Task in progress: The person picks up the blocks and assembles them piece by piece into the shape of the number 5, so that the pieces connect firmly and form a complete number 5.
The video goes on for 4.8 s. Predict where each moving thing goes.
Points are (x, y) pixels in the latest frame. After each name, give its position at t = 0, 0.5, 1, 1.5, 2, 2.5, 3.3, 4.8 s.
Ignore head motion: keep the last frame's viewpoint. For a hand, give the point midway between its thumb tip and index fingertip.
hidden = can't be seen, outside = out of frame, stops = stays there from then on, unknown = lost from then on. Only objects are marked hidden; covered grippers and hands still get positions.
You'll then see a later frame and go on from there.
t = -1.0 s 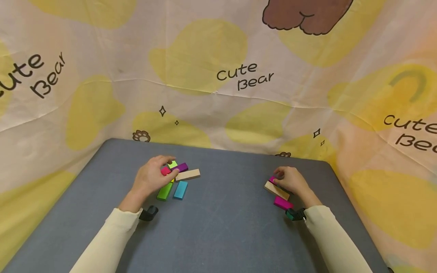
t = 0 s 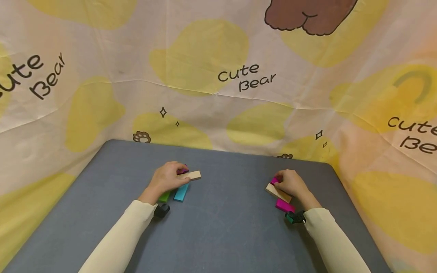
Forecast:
long natural wood block: (190, 176) (191, 176) (191, 175) (192, 175) (195, 174) (209, 169) (226, 166) (233, 168)
small magenta cube: (274, 181) (270, 175) (253, 170) (245, 169) stops
left hand: (186, 175) (189, 175) (192, 175) (193, 177) (197, 174) (211, 170) (228, 166) (234, 169)
right hand: (273, 182) (267, 175) (250, 169) (242, 169) stops

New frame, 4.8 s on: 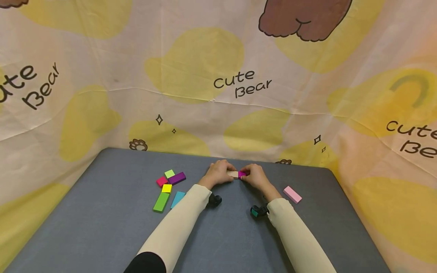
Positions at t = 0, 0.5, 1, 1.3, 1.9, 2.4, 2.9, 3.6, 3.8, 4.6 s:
purple block: (177, 178) (177, 178) (177, 178) (177, 178) hidden hidden (181, 175) (180, 176) (180, 176) (188, 171)
left hand: (232, 175) (233, 175) (228, 169) (220, 166) (199, 166) (188, 173) (183, 177) (181, 179) (181, 178) (189, 172)

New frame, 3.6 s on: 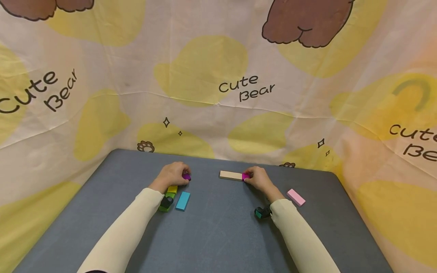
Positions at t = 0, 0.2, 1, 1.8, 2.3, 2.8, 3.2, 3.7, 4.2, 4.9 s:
purple block: (186, 177) (186, 177) (193, 172) (207, 171) (210, 171) (210, 172) (209, 175) (210, 176) (213, 176) (216, 176)
left hand: (186, 179) (186, 179) (195, 173) (207, 173) (210, 172) (211, 173) (207, 175) (206, 177) (210, 176) (213, 176)

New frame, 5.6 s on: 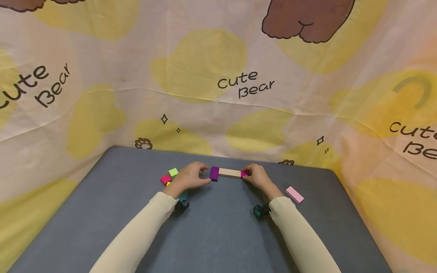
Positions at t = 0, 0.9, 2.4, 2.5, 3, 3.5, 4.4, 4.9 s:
light blue block: (183, 196) (183, 196) (185, 197) (187, 196) (196, 195) (206, 191) (210, 192) (211, 190)
left hand: (207, 176) (188, 193) (185, 197) (187, 196) (196, 194) (206, 191) stops

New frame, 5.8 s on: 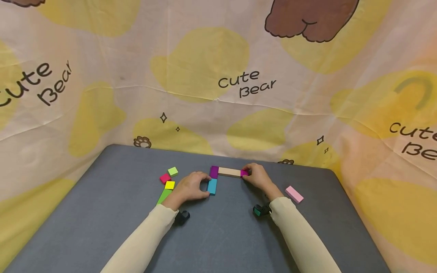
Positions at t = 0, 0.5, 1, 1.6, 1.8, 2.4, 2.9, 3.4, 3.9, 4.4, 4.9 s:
long natural wood block: hidden (276, 198) (276, 198) (276, 198) (277, 197) (276, 197) (276, 196) (264, 192) (247, 191) (235, 193) (227, 195)
right hand: (239, 174) (242, 171) (256, 175) (267, 188) (269, 192) (271, 196) (270, 195) (259, 191) (243, 190) (230, 193) (222, 195)

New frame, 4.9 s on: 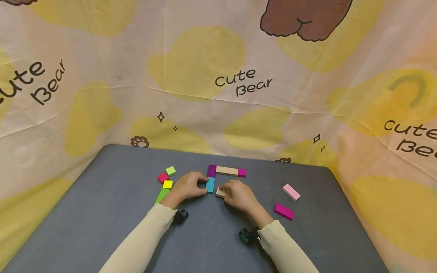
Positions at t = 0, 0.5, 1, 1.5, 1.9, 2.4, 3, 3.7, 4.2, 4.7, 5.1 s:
magenta rectangular block: (284, 212) (284, 212) (284, 212) (284, 212) (284, 212) (284, 212) (284, 212) (280, 208) (278, 206) (265, 203) (254, 202)
right hand: (220, 194) (217, 194) (216, 194) (219, 193) (231, 193) (247, 196) (263, 203) (273, 208) (272, 206) (260, 202) (248, 202)

